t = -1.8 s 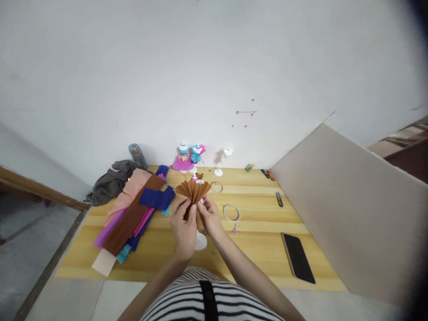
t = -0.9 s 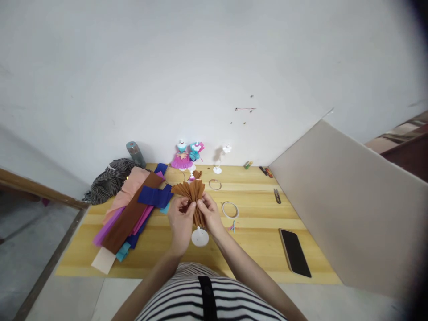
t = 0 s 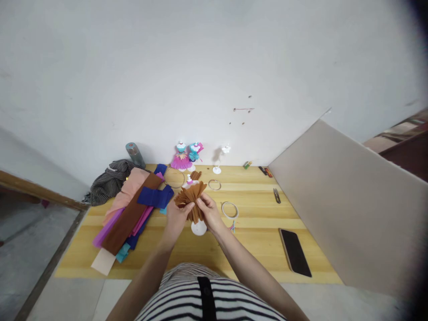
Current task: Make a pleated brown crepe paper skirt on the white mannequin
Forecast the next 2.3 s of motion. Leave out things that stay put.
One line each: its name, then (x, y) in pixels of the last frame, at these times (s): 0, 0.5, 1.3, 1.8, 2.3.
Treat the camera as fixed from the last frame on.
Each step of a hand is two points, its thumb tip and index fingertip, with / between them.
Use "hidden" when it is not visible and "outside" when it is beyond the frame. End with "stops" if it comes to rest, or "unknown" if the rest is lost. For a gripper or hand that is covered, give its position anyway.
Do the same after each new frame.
right hand: (197, 199)/(193, 194) (196, 204)/(198, 204) (199, 197)/(199, 198) (200, 196)/(200, 195) (200, 198)/(201, 195)

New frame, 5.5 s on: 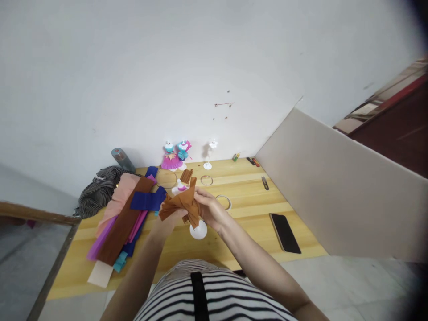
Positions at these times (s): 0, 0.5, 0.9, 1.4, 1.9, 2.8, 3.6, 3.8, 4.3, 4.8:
pleated brown crepe paper sheet: (183, 204) (184, 201) (185, 201) (185, 201) (189, 201) (191, 206) stops
white mini mannequin with pink trim: (195, 226) (195, 227) (194, 227) (193, 228) (190, 227) (190, 231) (194, 233) (198, 234) (198, 232) (197, 229)
right hand: (194, 196)/(189, 189) (196, 202)/(192, 202) (198, 202)/(196, 207) (199, 202)/(196, 203) (197, 206)/(195, 204) (199, 201)/(198, 208) (200, 204)/(196, 208) (200, 204)/(196, 207) stops

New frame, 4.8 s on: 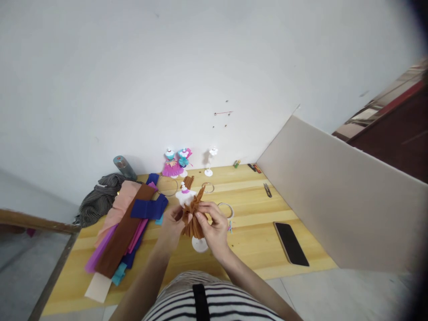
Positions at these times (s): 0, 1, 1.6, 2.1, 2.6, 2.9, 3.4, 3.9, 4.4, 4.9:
pleated brown crepe paper sheet: (192, 215) (193, 209) (192, 208) (193, 208) (194, 206) (195, 205) (194, 205) (191, 204) (189, 208) (184, 215)
white mini mannequin with pink trim: (198, 240) (198, 238) (196, 235) (198, 236) (202, 237) (202, 235) (201, 236) (199, 236) (190, 192) (183, 204)
left hand: (195, 215)/(194, 207) (193, 207)/(194, 203) (192, 206)/(194, 203) (194, 205)/(195, 201) (197, 202)/(195, 196) (194, 202)/(190, 197) (187, 199)/(188, 203) (185, 200)/(187, 203) (182, 206)/(186, 212) (180, 221)/(186, 209)
right hand: (199, 212)/(196, 213) (197, 207)/(196, 203) (197, 207)/(195, 201) (194, 207)/(195, 200) (194, 202)/(195, 201) (198, 200)/(199, 200) (198, 200)/(199, 199) (196, 202)/(197, 199) (195, 210)/(196, 202) (189, 217)/(189, 211)

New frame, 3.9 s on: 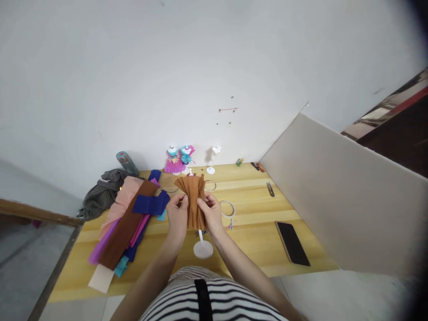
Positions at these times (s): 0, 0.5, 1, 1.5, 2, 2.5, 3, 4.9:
pleated brown crepe paper sheet: (193, 202) (191, 205) (186, 212) (165, 211) (162, 213) (168, 211) (174, 211) (178, 212)
white mini mannequin with pink trim: (201, 233) (192, 189) (185, 200) (162, 199) (158, 202) (168, 194) (174, 197) (174, 201)
left hand: (187, 197)/(189, 200) (184, 202)/(188, 209) (182, 217)/(188, 206) (163, 219)/(166, 208) (161, 220)/(163, 203) (156, 215)/(165, 205) (165, 213)/(172, 209) (179, 214)/(179, 201)
right hand: (198, 199)/(199, 197) (197, 207)/(198, 199) (191, 214)/(191, 208) (169, 215)/(169, 209) (166, 216)/(166, 211) (172, 214)/(174, 207) (177, 213)/(179, 207) (182, 213)/(181, 209)

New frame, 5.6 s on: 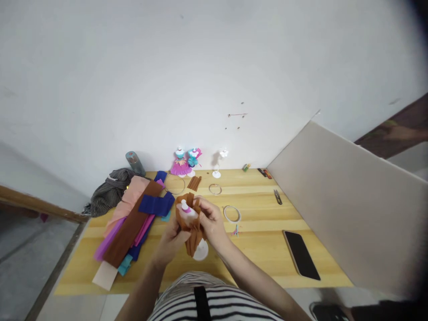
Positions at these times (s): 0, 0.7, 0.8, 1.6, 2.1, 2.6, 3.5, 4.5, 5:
pleated brown crepe paper sheet: (190, 226) (189, 226) (189, 226) (173, 218) (174, 216) (184, 206) (180, 208) (180, 218) (179, 217)
white mini mannequin with pink trim: (187, 213) (185, 209) (184, 209) (179, 205) (179, 206) (194, 233) (180, 199) (182, 210) (182, 210)
left hand: (190, 228)/(190, 211) (187, 224)/(188, 211) (187, 223)/(188, 210) (181, 219)/(179, 203) (181, 216)/(180, 205) (181, 200)/(188, 196) (183, 213)/(184, 207) (182, 220)/(177, 220) (181, 221)/(176, 215)
right hand: (194, 208)/(190, 210) (191, 208)/(193, 212) (190, 208)/(194, 212) (184, 221)/(182, 214) (183, 218)/(181, 210) (190, 199)/(189, 200) (184, 212)/(184, 205) (185, 220)/(187, 211) (187, 219)/(190, 211)

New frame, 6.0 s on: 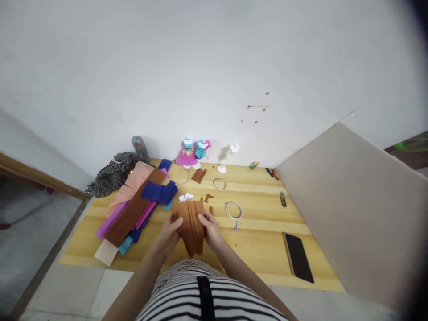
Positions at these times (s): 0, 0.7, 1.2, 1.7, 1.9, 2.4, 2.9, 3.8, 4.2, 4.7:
pleated brown crepe paper sheet: (189, 226) (186, 230) (186, 226) (178, 236) (177, 244) (177, 244) (177, 244) (177, 244) (175, 244) (177, 241)
white mini mannequin with pink trim: (186, 198) (186, 198) (186, 198) (186, 198) (186, 198) (199, 199) (194, 201) (168, 201) (163, 226) (170, 221)
left hand: (183, 218)/(186, 209) (181, 223)/(177, 215) (180, 224)/(177, 222) unknown
right hand: (197, 216)/(195, 210) (194, 223)/(195, 216) (191, 223)/(194, 220) (194, 224)/(195, 220) (194, 215)/(195, 209) (207, 202)/(209, 197) (204, 198)/(203, 202) (206, 222)/(205, 224) (183, 233)/(186, 239) (178, 223)/(180, 224)

